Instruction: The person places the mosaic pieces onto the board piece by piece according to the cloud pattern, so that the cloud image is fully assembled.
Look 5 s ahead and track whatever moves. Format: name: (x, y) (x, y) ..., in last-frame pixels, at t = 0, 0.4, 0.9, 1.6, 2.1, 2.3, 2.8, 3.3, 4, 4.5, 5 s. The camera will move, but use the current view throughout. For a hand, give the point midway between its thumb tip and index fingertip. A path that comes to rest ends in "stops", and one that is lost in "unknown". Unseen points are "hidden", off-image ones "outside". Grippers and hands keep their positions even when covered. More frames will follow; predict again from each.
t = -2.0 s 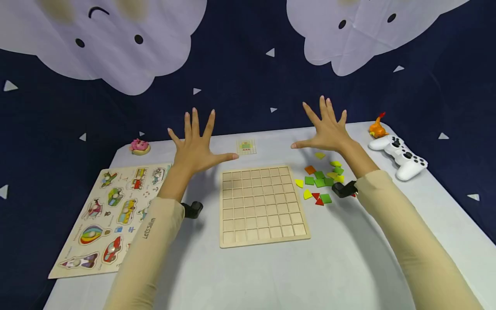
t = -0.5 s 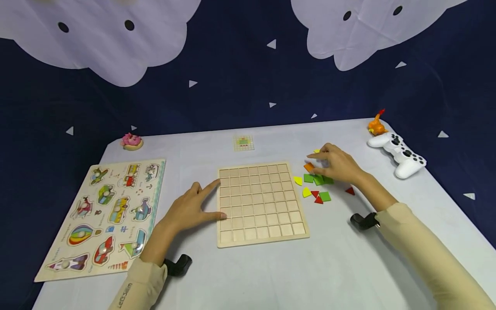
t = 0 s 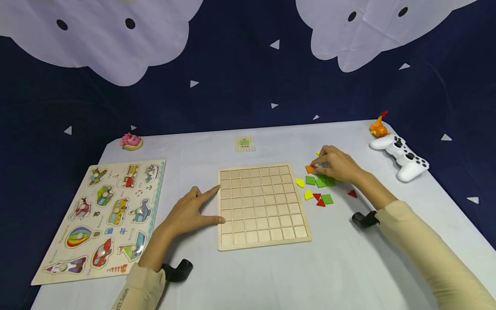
orange square tile: (310, 169) (309, 168) (287, 169) (257, 181) stops
yellow quarter-circle tile: (300, 183) (300, 183) (300, 183) (300, 183) (300, 183) (300, 183) (300, 182) (301, 182) (302, 179) (261, 179) (245, 182)
right hand: (314, 169) (313, 170) (291, 172) (259, 182) (265, 174) (285, 171) (303, 185) (302, 182) (306, 182) (265, 181) (247, 183)

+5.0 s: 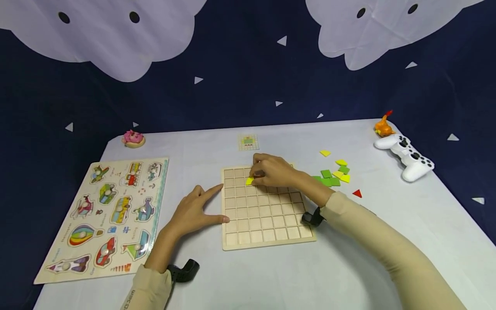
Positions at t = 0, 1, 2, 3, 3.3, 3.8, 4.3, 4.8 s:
yellow quarter-circle tile: (325, 153) hidden (320, 154) (255, 179) (244, 189) stops
right hand: (251, 182) (312, 151) (325, 156) (261, 182) (247, 190) (242, 192) (240, 193) (255, 183)

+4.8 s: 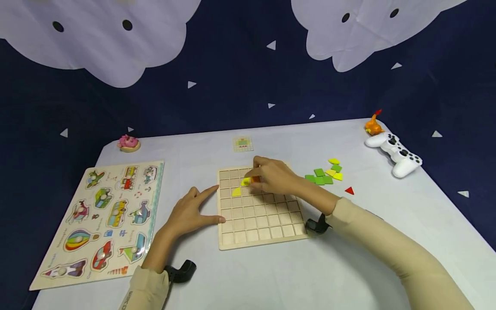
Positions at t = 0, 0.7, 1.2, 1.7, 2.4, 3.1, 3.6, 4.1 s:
yellow quarter-circle tile: (332, 173) (330, 172) (329, 172) (330, 171) (329, 167) (324, 166) (287, 180) (252, 194)
right hand: (249, 183) (323, 169) (334, 173) (333, 172) (331, 169) (328, 169) (292, 183) (256, 196)

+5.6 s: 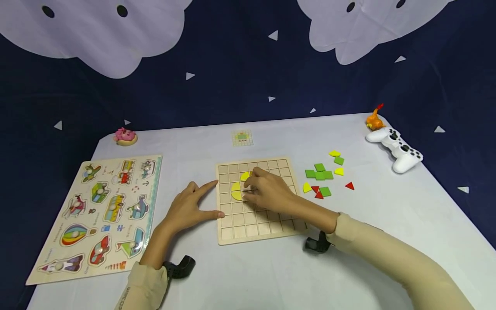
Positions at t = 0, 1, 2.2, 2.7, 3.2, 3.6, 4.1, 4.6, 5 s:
yellow quarter-circle tile: (307, 188) (307, 188) (306, 183) (284, 176) (266, 172) stops
right hand: (245, 194) (310, 187) (308, 184) (284, 178) (266, 175) (265, 177) (271, 170) (323, 153) (338, 153)

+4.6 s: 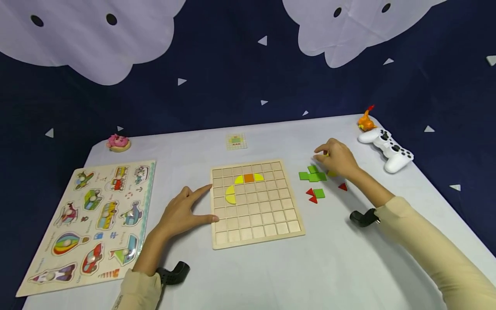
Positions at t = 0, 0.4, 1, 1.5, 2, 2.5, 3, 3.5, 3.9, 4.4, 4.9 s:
yellow quarter-circle tile: (327, 155) (327, 155) (327, 155) (328, 154) (322, 154) (319, 151) (317, 152) (291, 167) (276, 182) (269, 184) (271, 185)
right hand: (316, 155) (330, 154) (328, 154) (327, 154) (324, 153) (321, 153) (317, 154) (292, 170) (277, 185) (270, 187) (279, 181)

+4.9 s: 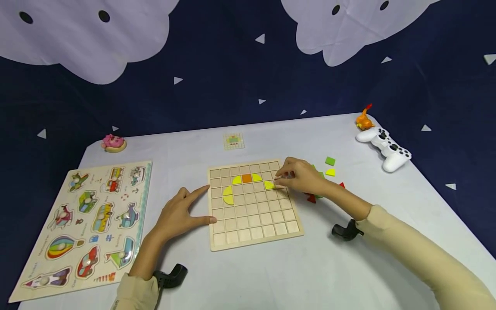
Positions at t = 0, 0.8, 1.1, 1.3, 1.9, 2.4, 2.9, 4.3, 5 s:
yellow quarter-circle tile: (331, 172) (331, 171) (333, 169) (334, 169) (332, 170) (331, 171) (331, 172) (307, 174) (274, 196)
right hand: (277, 181) (333, 172) (337, 173) (338, 174) (337, 174) (334, 171) (333, 172) (311, 176) (277, 198)

